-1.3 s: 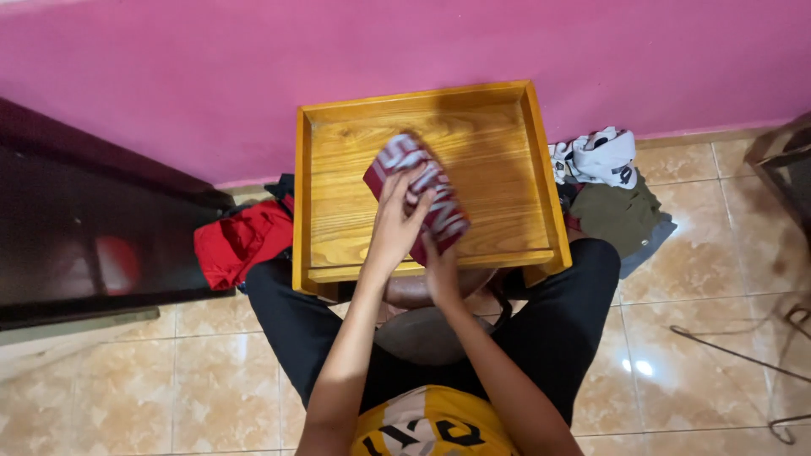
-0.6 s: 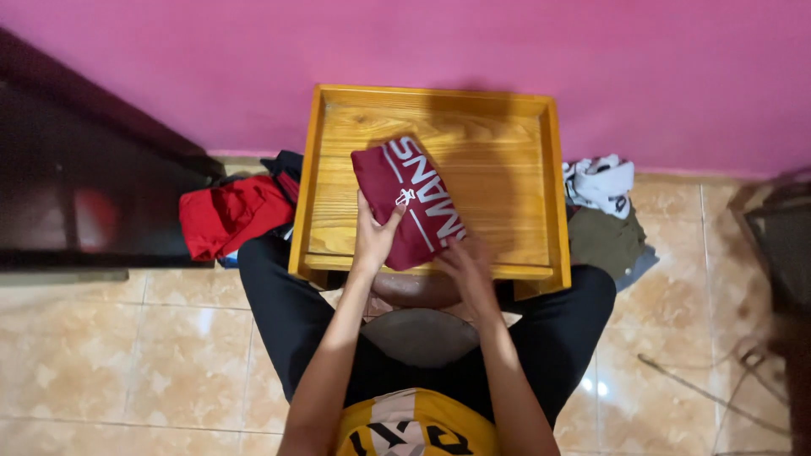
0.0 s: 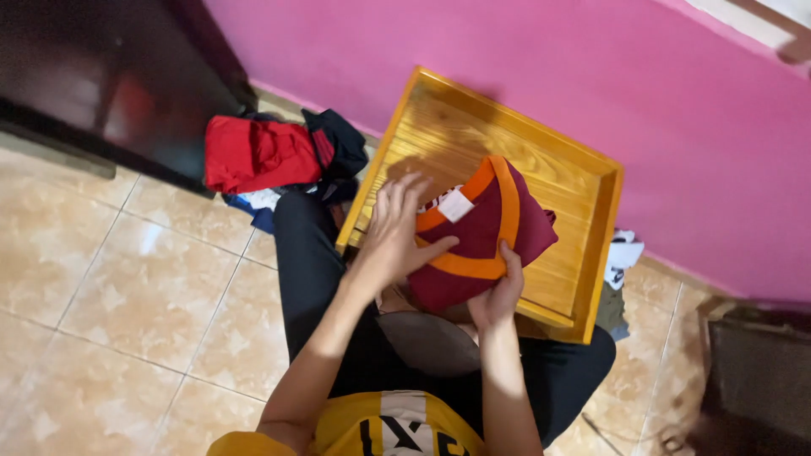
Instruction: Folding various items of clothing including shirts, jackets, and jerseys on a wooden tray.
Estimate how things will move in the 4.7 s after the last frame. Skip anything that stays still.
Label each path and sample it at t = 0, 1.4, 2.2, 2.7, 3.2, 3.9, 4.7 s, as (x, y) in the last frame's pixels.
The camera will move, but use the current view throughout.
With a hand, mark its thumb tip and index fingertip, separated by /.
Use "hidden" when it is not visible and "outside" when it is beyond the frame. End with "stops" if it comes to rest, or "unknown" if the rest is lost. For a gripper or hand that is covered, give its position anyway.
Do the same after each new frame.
maroon jersey with orange trim: (479, 237) (299, 137) stops
white marble-patterned button shirt: (609, 244) (609, 244) (620, 237) (578, 227) (681, 262) (605, 208) (474, 184)
left hand: (458, 247)/(436, 193) (523, 218)/(532, 208) (609, 254)/(606, 243) (582, 248)/(573, 234) (649, 244)/(664, 229) (522, 229)/(536, 187) (513, 260)/(521, 252)
right hand: (508, 236)/(495, 221) (702, 323)/(702, 317) (573, 258)/(574, 255) (577, 237)/(572, 241) (718, 267)/(727, 265) (668, 299)/(669, 283) (514, 264)/(519, 260)

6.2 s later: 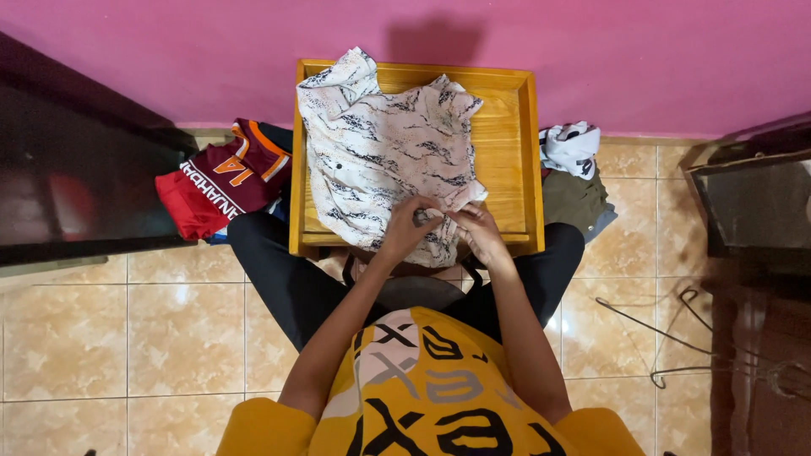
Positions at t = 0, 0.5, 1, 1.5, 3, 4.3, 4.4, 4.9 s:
left hand: (443, 217)/(437, 207) (441, 219)/(434, 212) (443, 218)/(439, 215) (441, 217)/(441, 213) (436, 217)/(432, 215) (420, 226)/(421, 220) (420, 220)/(421, 218) (423, 216)/(421, 214)
right hand: (450, 213)/(455, 206) (441, 212)/(447, 197) (449, 219)/(453, 200) (452, 222)/(457, 201) (435, 218)/(452, 194) (430, 213)/(431, 208) stops

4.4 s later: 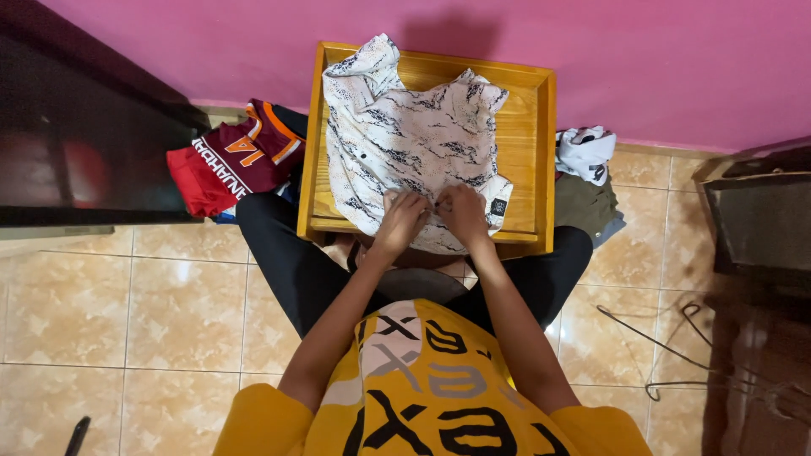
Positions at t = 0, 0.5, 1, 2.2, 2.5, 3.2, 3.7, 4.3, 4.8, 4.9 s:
left hand: (428, 213)/(428, 212) (431, 210)/(429, 208) (435, 209)/(435, 207) (435, 208)/(432, 204) (436, 209)/(433, 204) (433, 207)/(429, 202) (436, 206)/(432, 198) (403, 205)/(404, 200) (393, 197)/(394, 192) (393, 195)/(394, 191)
right hand: (438, 208)/(439, 202) (437, 207)/(438, 201) (437, 202)/(433, 197) (433, 202)/(432, 199) (433, 203)/(433, 202) (431, 204)/(430, 198) (431, 198)/(432, 197) (440, 209)/(443, 205) (398, 189)/(400, 183) (399, 187)/(399, 183)

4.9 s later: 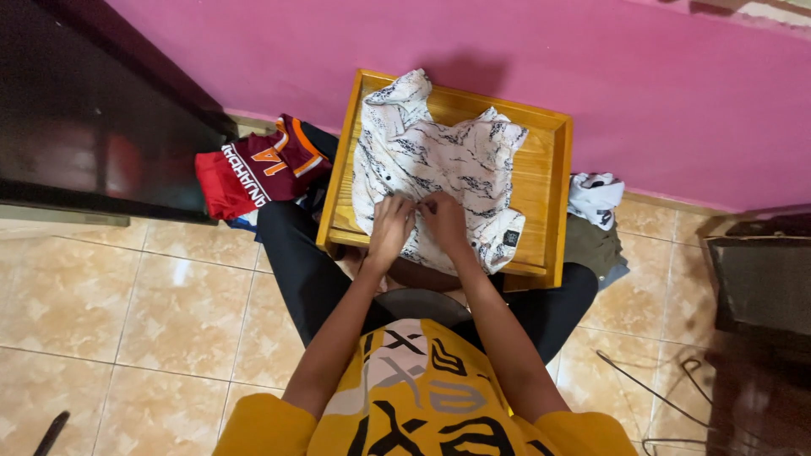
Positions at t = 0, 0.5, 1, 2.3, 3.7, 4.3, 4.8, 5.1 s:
white marble-patterned button shirt: (436, 174) (435, 174) (436, 174) (436, 173) (449, 183) stops
left hand: (413, 215)/(415, 211) (417, 214)/(415, 213) (417, 214)/(416, 212) (414, 209)/(415, 207) (388, 208)/(389, 206) (395, 206)/(398, 204) (394, 205)/(391, 199) (396, 202)/(391, 197)
right hand: (419, 208)/(420, 205) (417, 205)/(419, 203) (418, 206)/(419, 203) (417, 206)/(417, 206) (402, 193)/(402, 185) (399, 202)/(397, 197) (390, 204)/(392, 198) (396, 198)/(396, 196)

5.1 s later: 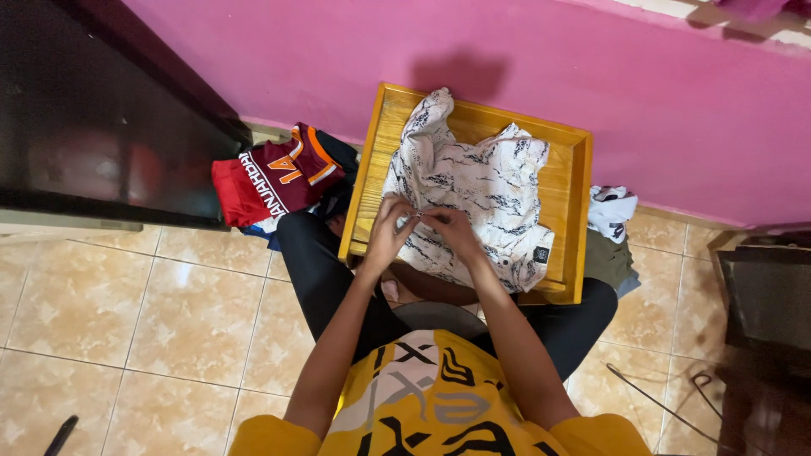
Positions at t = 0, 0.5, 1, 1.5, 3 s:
white marble-patterned button shirt: (471, 199) (477, 206) (492, 219) stops
left hand: (420, 219)/(415, 213) (419, 223)/(414, 209) (411, 236)/(412, 236) (407, 244)/(408, 241) (422, 229)/(421, 225)
right hand: (420, 214)/(419, 212) (430, 215)/(425, 214) (465, 247)/(464, 237) (423, 228)/(425, 224) (426, 227)/(426, 226)

